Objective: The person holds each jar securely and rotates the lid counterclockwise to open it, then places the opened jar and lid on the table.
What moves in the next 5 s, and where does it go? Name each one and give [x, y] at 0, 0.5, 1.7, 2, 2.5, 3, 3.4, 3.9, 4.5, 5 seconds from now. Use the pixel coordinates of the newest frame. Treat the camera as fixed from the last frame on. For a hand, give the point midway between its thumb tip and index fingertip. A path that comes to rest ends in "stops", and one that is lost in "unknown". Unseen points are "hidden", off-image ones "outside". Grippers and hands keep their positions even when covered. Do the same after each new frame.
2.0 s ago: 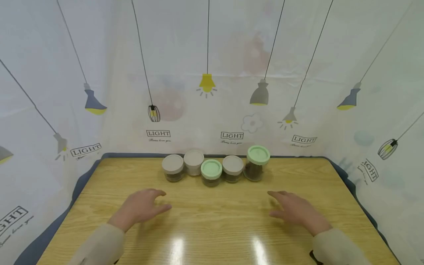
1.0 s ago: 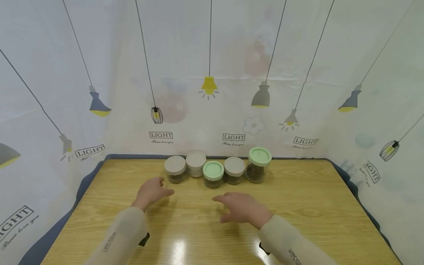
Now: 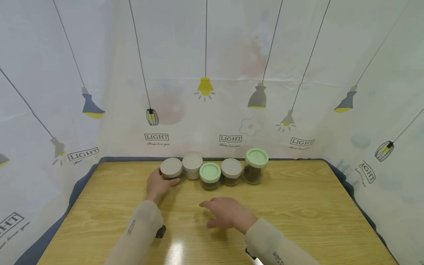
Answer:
glass jar with dark contents: [172, 177] [172, 177] [174, 184] [177, 192] [191, 211] [201, 224] [205, 227] [207, 226] stops
beige round lid: [171, 167] [171, 167] [173, 173] [176, 180] [190, 198] [204, 211] [207, 213] [210, 211] [212, 214] [212, 215]
left hand: [173, 171] [175, 169] [177, 174] [180, 181] [193, 197] [207, 210] [212, 213] [217, 211] [219, 215] [219, 216]
right hand: [205, 212] [202, 211] [206, 206] [209, 203] [207, 199] [206, 209] [208, 213] [212, 209] [212, 211] [212, 214]

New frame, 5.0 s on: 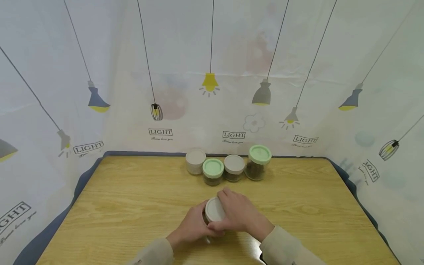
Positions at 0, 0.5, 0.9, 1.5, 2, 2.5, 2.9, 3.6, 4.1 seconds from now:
right hand: [215, 208] [213, 211] [215, 204] [216, 206] [216, 207] [215, 204] [216, 201] [217, 208] [216, 199]

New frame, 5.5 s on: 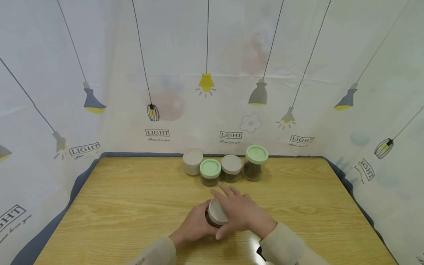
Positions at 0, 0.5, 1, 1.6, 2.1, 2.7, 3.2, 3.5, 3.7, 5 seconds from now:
glass jar with dark contents: [213, 223] [212, 222] [211, 222] [211, 221] [212, 220] [213, 220] [216, 219] [221, 214] [226, 210] [260, 195]
beige round lid: [219, 211] [218, 208] [217, 211] [217, 211] [217, 209] [219, 208] [223, 205] [232, 204] [242, 204] [289, 217]
left hand: [223, 209] [225, 210] [224, 211] [223, 210] [225, 210] [226, 211] [227, 210] [230, 207] [232, 205] [262, 191]
right hand: [213, 207] [217, 204] [216, 208] [212, 206] [215, 207] [215, 204] [219, 200] [228, 198] [237, 198] [283, 213]

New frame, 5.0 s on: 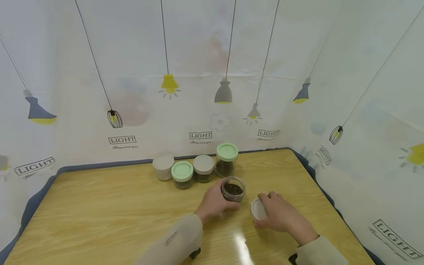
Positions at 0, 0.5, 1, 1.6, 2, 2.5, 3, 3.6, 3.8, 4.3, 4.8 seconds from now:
glass jar with dark contents: [233, 191] [244, 189] [249, 188] [255, 188] [257, 188] [259, 187] [261, 187] stops
beige round lid: [259, 210] [271, 211] [278, 214] [276, 212] [277, 216] [274, 216] stops
left hand: [234, 188] [245, 185] [251, 185] [255, 184] [257, 184] [259, 183] [261, 184] [264, 186] [264, 186] [263, 184] [260, 183]
right hand: [254, 206] [263, 207] [273, 209] [273, 206] [273, 211] [269, 213] [270, 212] stops

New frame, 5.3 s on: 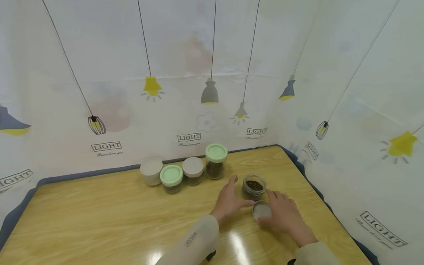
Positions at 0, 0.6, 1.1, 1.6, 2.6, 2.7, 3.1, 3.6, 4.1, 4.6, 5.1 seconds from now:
glass jar with pale contents: [152, 180] [152, 180] [152, 180] [152, 180] [152, 180] [152, 180] [152, 180] [153, 178] [152, 178] [148, 181] [142, 190]
beige round lid: [151, 166] [151, 166] [151, 166] [151, 166] [151, 166] [151, 166] [151, 166] [151, 167] [150, 167] [145, 169] [139, 178]
left hand: [243, 184] [219, 197] [188, 199] [163, 199] [145, 181] [146, 179] [152, 174] [154, 171] [155, 171] [152, 172] [146, 180]
right hand: [260, 201] [241, 194] [211, 195] [195, 200] [178, 208] stops

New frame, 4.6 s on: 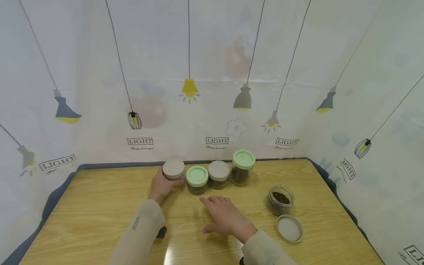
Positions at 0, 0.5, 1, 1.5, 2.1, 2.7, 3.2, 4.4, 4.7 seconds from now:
glass jar with pale contents: [174, 179] [169, 187] [171, 201] [180, 213] [190, 221] [196, 223] [198, 226] stops
beige round lid: [173, 167] [167, 175] [170, 189] [178, 199] [189, 206] [199, 211] [201, 213] [202, 217] [202, 213]
left hand: [178, 171] [172, 178] [175, 190] [184, 200] [193, 206] [205, 209] [207, 212] stops
right hand: [202, 210] [204, 210] [203, 210] [203, 208] [203, 206] [199, 204] [199, 208] [199, 212] [201, 200]

